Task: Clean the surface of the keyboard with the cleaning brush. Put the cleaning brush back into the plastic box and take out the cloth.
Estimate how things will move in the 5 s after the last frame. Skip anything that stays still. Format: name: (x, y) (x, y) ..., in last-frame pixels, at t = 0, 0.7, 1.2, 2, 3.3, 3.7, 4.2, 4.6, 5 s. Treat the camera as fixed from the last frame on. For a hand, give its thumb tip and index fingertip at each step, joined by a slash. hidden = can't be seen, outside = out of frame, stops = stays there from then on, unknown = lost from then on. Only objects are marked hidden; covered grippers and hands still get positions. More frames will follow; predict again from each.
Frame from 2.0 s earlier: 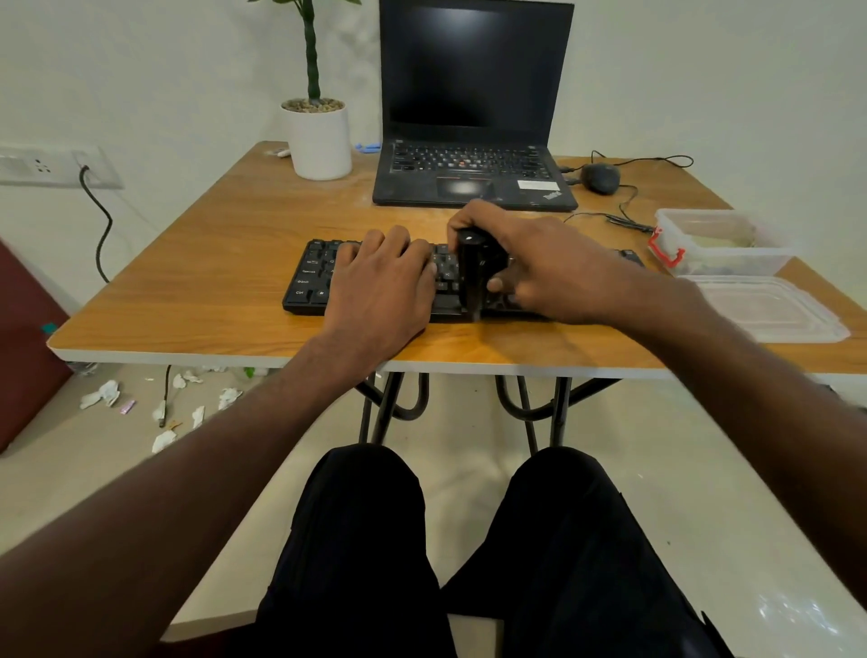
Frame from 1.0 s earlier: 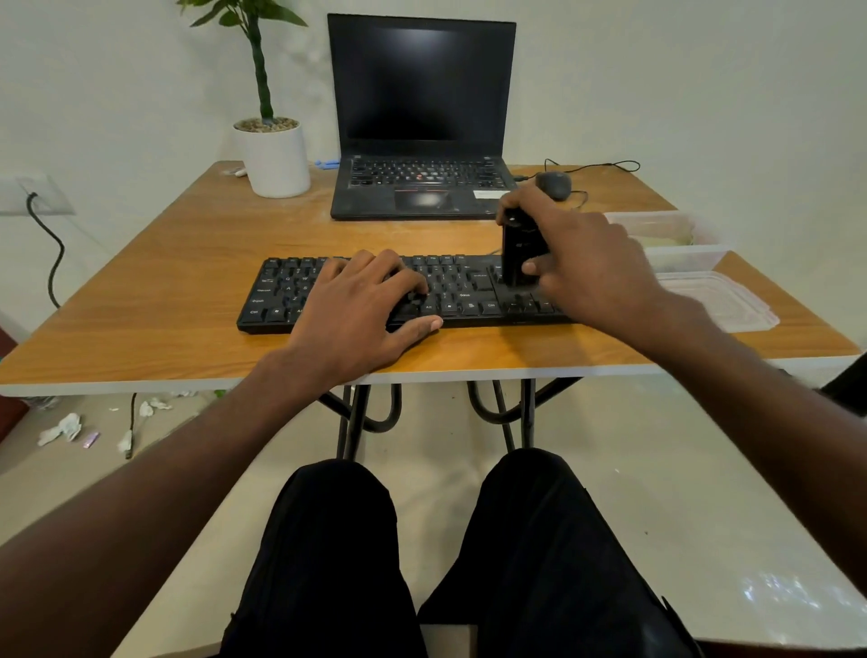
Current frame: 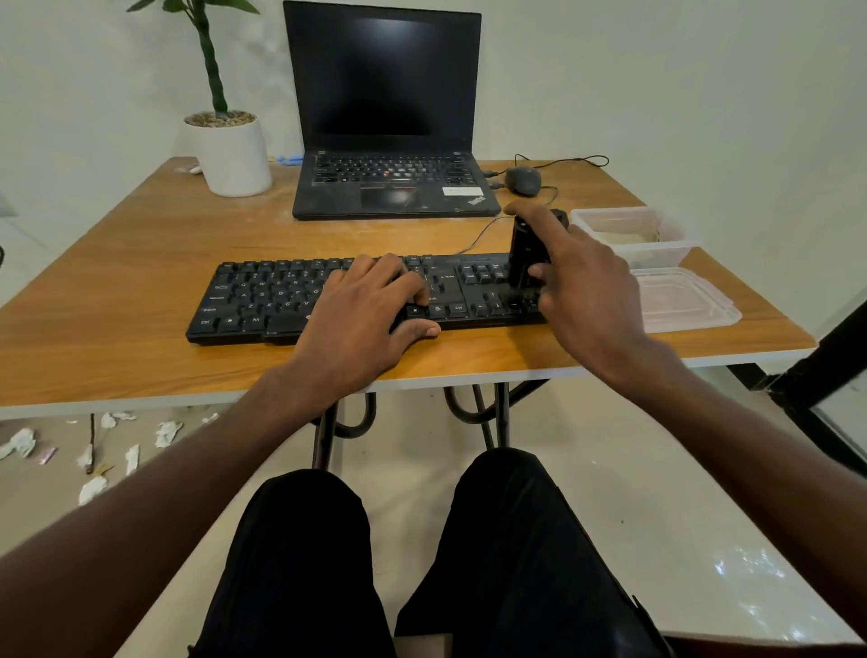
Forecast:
black cleaning brush: (532, 248) (562, 247) (595, 252) (582, 247) (604, 249) (531, 309) (523, 328) (527, 330) (539, 304)
left hand: (434, 323)/(418, 299) (434, 322)/(419, 300) (433, 324)/(418, 300) (432, 323)/(419, 300) (449, 315)/(430, 285) (515, 340)/(497, 284) (497, 353)/(484, 300) (502, 353)/(485, 299) (510, 319)/(488, 283)
right hand: (539, 279)/(511, 203) (569, 272)/(545, 211) (610, 274)/(588, 212) (585, 270)/(571, 210) (599, 258)/(610, 232) (528, 313)/(511, 308) (507, 317)/(503, 322) (517, 330)/(502, 317) (539, 314)/(537, 282)

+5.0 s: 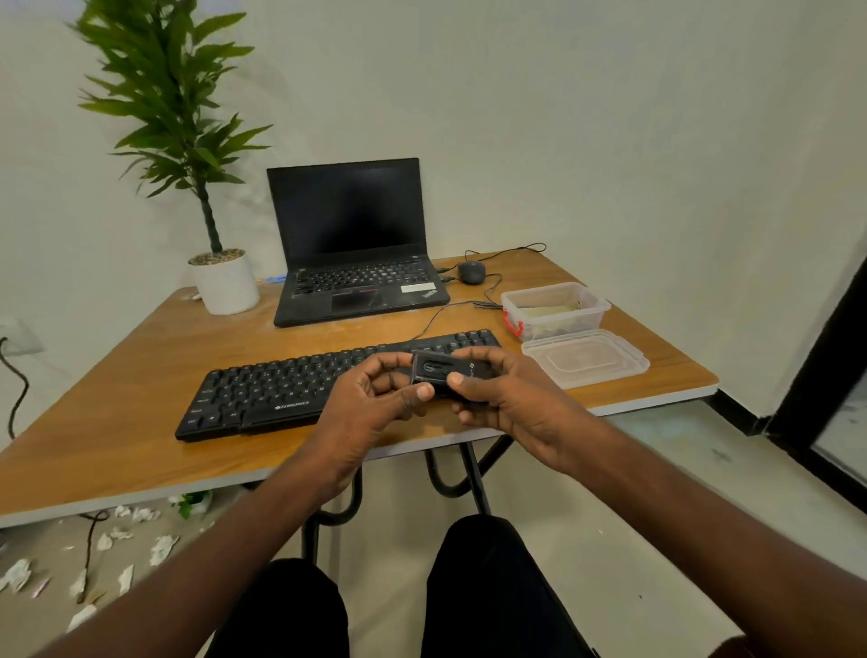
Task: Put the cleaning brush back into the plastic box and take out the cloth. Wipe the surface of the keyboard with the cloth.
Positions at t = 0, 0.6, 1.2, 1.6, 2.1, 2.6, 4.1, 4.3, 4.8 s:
black cleaning brush: (452, 374) (589, 342) (594, 352) stops
beige cleaning cloth: (550, 308) (550, 308) (550, 308) (539, 309) (522, 257) (348, 342) (208, 364) (226, 366) (231, 350)
left hand: (427, 389)/(416, 362) (553, 347)/(544, 324) (527, 309)/(528, 305) (528, 311)/(528, 310) (496, 259)/(483, 265) (283, 344)/(277, 336) (228, 430)/(188, 354) stops
right hand: (449, 383)/(452, 357) (599, 345)/(589, 324) (567, 293)/(555, 292) (542, 317)/(548, 305) (516, 244)/(511, 251) (339, 333)/(348, 321) (216, 369)/(205, 364) (249, 363)/(239, 357) (244, 354)/(233, 342)

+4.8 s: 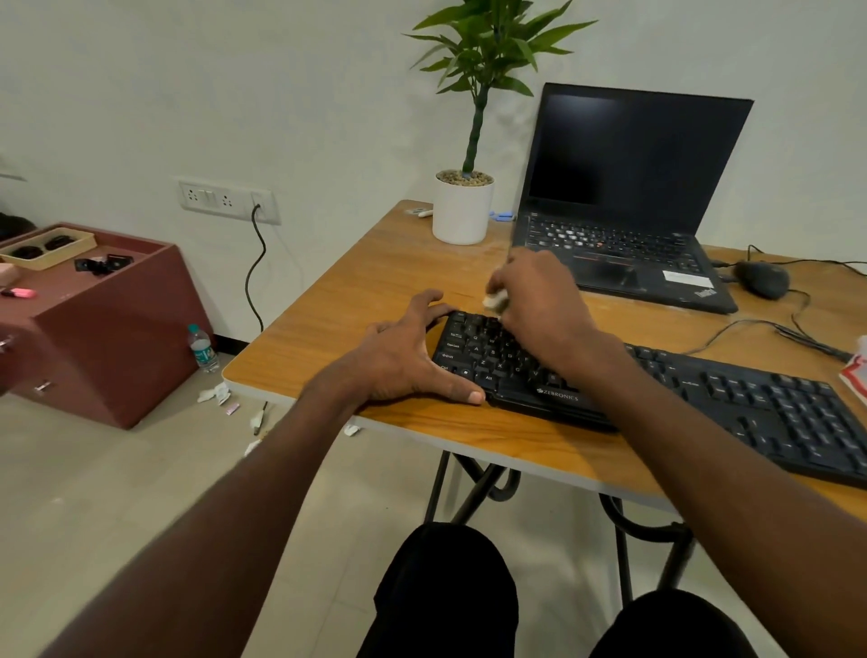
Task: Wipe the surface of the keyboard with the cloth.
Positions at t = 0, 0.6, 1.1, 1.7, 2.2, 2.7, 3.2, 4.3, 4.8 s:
beige cleaning cloth: (496, 298) (473, 310) (472, 316) (511, 322) (543, 327) (574, 333) (533, 323) (621, 337) (672, 338)
left hand: (481, 395)/(445, 291) (484, 394)/(448, 293) (484, 391)/(448, 293) (483, 392)/(451, 296) (485, 396)/(450, 298) (484, 396)/(450, 300) (535, 394)/(483, 280) (537, 388)/(486, 293) (537, 389)/(487, 294)
right hand: (499, 305)/(489, 287) (489, 328)/(475, 308) (484, 326)/(477, 306) (540, 333)/(513, 310) (572, 341)/(552, 318) (606, 354)/(568, 325) (537, 328)/(528, 315) (631, 325)/(618, 314) (689, 327)/(685, 313)

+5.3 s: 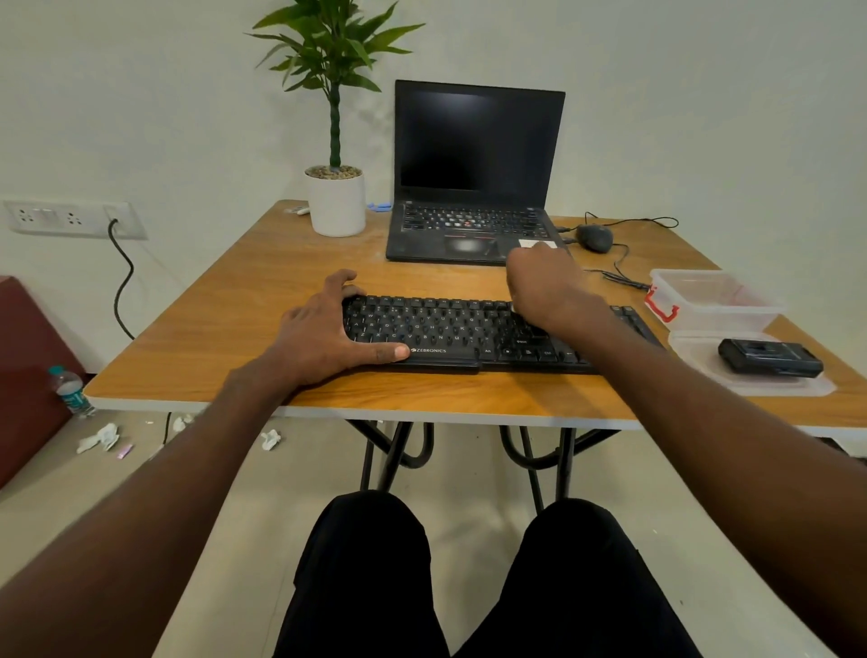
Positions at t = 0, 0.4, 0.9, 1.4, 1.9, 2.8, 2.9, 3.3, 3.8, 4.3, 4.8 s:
beige cleaning cloth: (515, 307) (438, 292) (333, 273) (333, 281) (379, 283) (531, 294) (536, 296) (548, 296) (558, 298) (602, 300) (592, 305)
left hand: (405, 348)/(359, 274) (400, 359)/(347, 257) (382, 355)/(322, 241) (382, 352)/(320, 239) (382, 352)/(338, 251) (469, 305)/(443, 289) (478, 308)/(454, 289) (472, 310)/(450, 295) stops
right hand: (515, 288)/(507, 280) (398, 283)/(394, 278) (326, 287)/(311, 275) (337, 290)/(327, 279) (383, 284)/(377, 278) (550, 303)/(529, 292) (559, 304)/(532, 291) (565, 300)/(549, 293) (582, 299)/(570, 287) (610, 307)/(602, 296) (610, 305)/(598, 295)

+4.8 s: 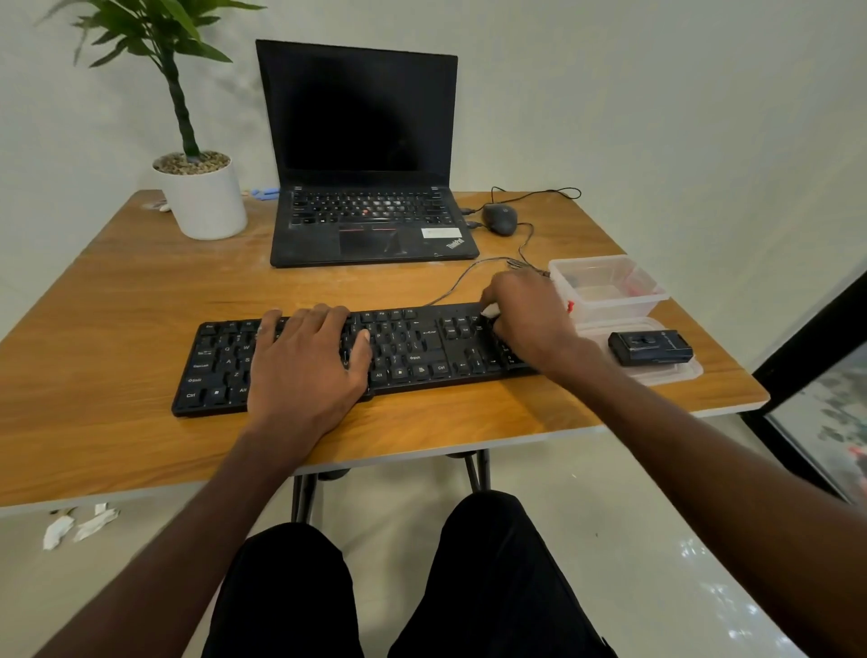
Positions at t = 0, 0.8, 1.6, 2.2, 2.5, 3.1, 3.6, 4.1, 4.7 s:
beige cleaning cloth: (490, 311) (409, 307) (198, 332) (191, 344) (244, 332) (224, 336) (278, 332) (273, 338) (307, 336)
left hand: (360, 335)/(341, 318) (355, 327)/(337, 310) (232, 413)/(169, 300) (233, 413)/(180, 308) (234, 417)/(184, 313) stops
right hand: (507, 310)/(496, 299) (414, 310)/(401, 303) (212, 340)/(181, 335) (215, 339)/(189, 332) (250, 316)/(249, 314) (247, 341)/(234, 333) (282, 327)/(268, 324) (288, 340)/(268, 331) (326, 341)/(308, 329)

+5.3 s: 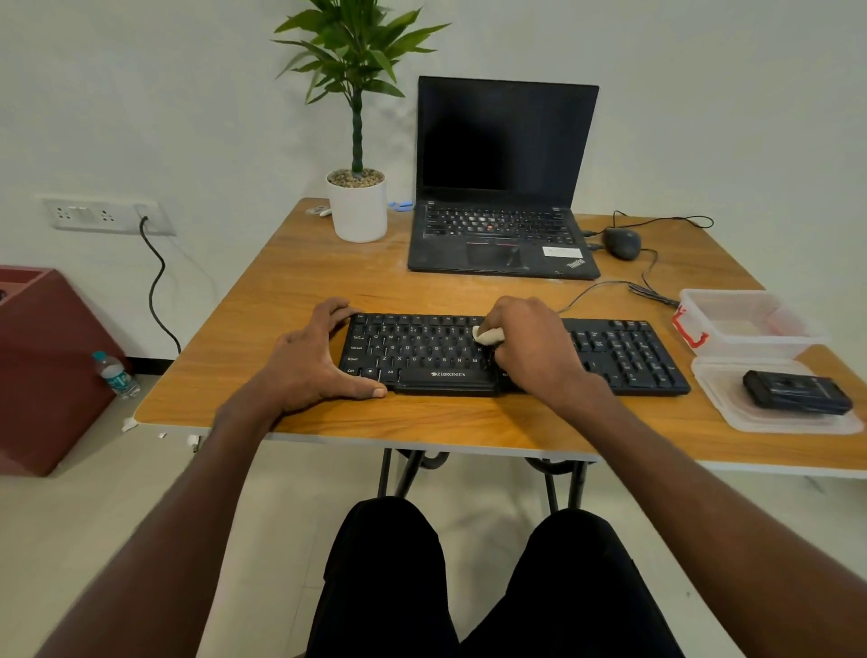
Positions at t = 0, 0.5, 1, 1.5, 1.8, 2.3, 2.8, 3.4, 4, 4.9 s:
beige cleaning cloth: (488, 335) (523, 326) (553, 329) (509, 330) (417, 328) (358, 326) (385, 330) (401, 335) (419, 337) (396, 337)
left hand: (385, 392)/(353, 303) (417, 387)/(377, 295) (417, 387)/(377, 297) (391, 401)/(360, 291) (390, 403)/(358, 292) (390, 402)/(357, 293) (393, 399)/(357, 293) (392, 398)/(358, 294) stops
right hand: (502, 346)/(483, 333) (524, 336)/(515, 330) (568, 337)/(559, 326) (513, 339)/(512, 336) (427, 332)/(421, 329) (377, 342)/(345, 329) (371, 337)/(370, 318) (387, 325)/(371, 314) (410, 333)/(397, 327) (401, 333)/(383, 328)

